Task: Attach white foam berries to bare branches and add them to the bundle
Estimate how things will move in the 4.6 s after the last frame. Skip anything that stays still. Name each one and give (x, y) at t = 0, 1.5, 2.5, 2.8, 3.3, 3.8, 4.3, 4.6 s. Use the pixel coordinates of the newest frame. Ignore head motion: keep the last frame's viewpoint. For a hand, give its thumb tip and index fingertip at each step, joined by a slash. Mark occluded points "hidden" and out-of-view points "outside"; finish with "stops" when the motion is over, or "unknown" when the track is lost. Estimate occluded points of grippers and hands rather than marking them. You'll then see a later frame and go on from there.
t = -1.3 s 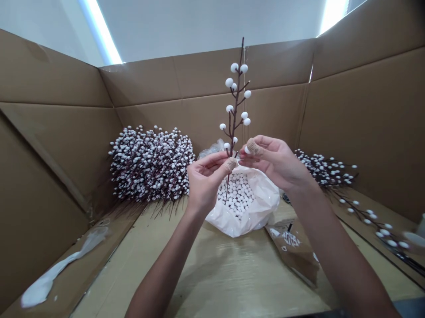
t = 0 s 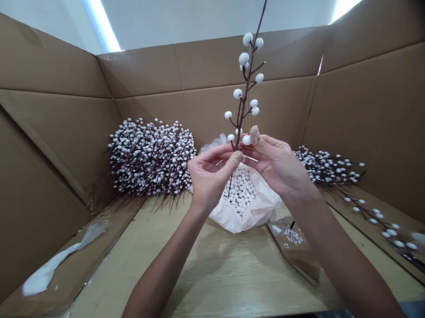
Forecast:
brown branch with white berries: (244, 104) (239, 105) (212, 111) (213, 115) (201, 130) (195, 133) (197, 136) (201, 135)
white foam berry: (246, 140) (239, 144) (225, 136) (222, 137) hidden hidden hidden hidden
left hand: (244, 156)/(238, 148) (237, 152)/(232, 148) (225, 146)/(219, 143) (223, 147)/(223, 144) (204, 138)/(200, 131) (206, 142)/(194, 136) (205, 142)/(196, 137) (210, 143)/(200, 137)
right hand: (251, 133)/(248, 142) (241, 139)/(239, 143) (234, 156)/(229, 149) (219, 186)/(224, 183) (211, 192)/(218, 194) (211, 192)/(214, 196) (222, 180)/(220, 188) (232, 199)/(228, 197)

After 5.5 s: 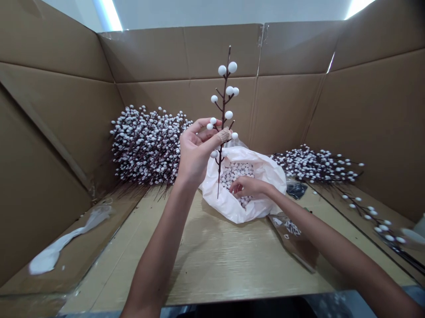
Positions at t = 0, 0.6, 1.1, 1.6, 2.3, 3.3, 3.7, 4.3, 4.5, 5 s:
brown branch with white berries: (223, 121) (228, 123) (228, 126) (233, 133) (247, 140) (244, 140) (240, 140) (240, 141) (239, 140) (224, 139)
white foam berry: hidden hidden (243, 161) (257, 136) (266, 130) (255, 138) (250, 140) (252, 136) (250, 132) (227, 118)
left hand: (231, 134)/(219, 124) (236, 138)/(226, 128) (236, 137)/(225, 130) (243, 140)/(233, 127) (257, 149)/(243, 137) (258, 150)/(239, 141) (256, 149)/(237, 143) (253, 147)/(236, 137) (249, 143)/(232, 132) (229, 132)/(220, 125)
right hand: (237, 196)/(231, 195) (235, 196)/(229, 198) (240, 157)/(239, 166) (260, 128)/(251, 139) (272, 122)/(262, 131) (258, 131)/(250, 136) (253, 135)/(246, 140) (265, 126)/(251, 130) (264, 137)/(251, 126) (232, 190)/(234, 189)

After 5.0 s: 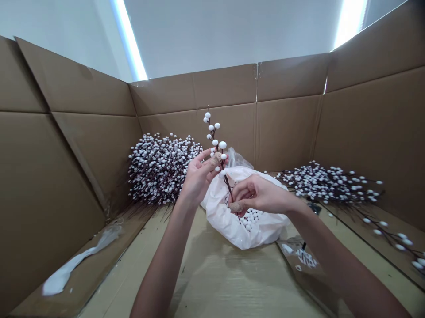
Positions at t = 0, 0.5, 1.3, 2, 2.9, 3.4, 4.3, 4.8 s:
brown branch with white berries: (220, 163) (213, 171) (216, 184) (230, 191) (243, 196) (243, 196) (240, 193) (244, 194)
white foam berry: (222, 145) (205, 159) hidden hidden hidden hidden hidden hidden
white foam berry: hidden hidden hidden hidden (257, 155) (252, 160) (248, 164) (248, 163)
left hand: (224, 157)/(218, 150) (204, 149)/(200, 143) (215, 154)/(211, 148) (234, 164)/(231, 154) (246, 168)/(241, 163) (249, 170)/(243, 164) (250, 173)/(241, 166) (247, 174)/(240, 159)
right hand: (228, 211)/(233, 210) (221, 218)/(228, 214) (243, 201)/(245, 204) (238, 200)/(241, 206) (259, 155)/(256, 157) (256, 158)/(253, 158) (250, 165)/(247, 163) (250, 164)/(248, 162)

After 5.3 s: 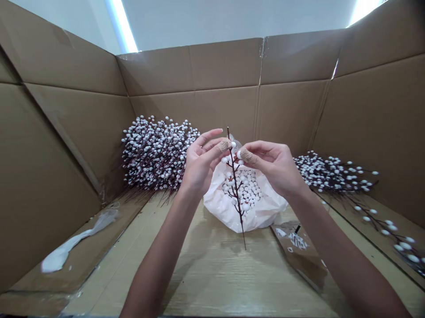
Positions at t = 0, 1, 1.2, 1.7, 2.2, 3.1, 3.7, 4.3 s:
brown branch with white berries: (236, 187) (216, 189) (216, 183) (213, 185) (219, 188) (229, 192) (233, 197) (231, 195)
white foam berry: (240, 154) (227, 156) (226, 159) (225, 163) (231, 165) (244, 173) (249, 180) (246, 180)
white foam berry: hidden hidden hidden hidden hidden (262, 143) (259, 147) (255, 151)
left hand: (230, 145)/(223, 132) (223, 140)/(213, 132) (221, 141)/(212, 130) (219, 142)/(212, 129) (225, 146)/(219, 133) (246, 156)/(229, 141) (254, 164)/(235, 145) (253, 165)/(227, 148)
right hand: (241, 156)/(240, 153) (240, 160)/(243, 163) (239, 153)/(237, 167) (247, 190)/(243, 186) (242, 205)/(242, 203) (265, 142)/(262, 144) (266, 146)/(259, 147) (258, 149)/(254, 150)

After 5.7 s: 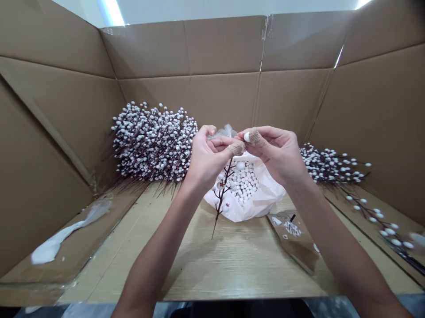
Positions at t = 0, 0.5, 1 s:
brown branch with white berries: (225, 183) (203, 174) (180, 174)
white foam berry: hidden (211, 145) (174, 136)
white foam berry: (247, 137) (202, 114) (155, 115)
left hand: (248, 147)/(220, 131) (205, 126)/(178, 124) (166, 123)/(156, 130)
right hand: (251, 136)/(244, 137) (224, 216)/(214, 204) (189, 218)/(199, 207)

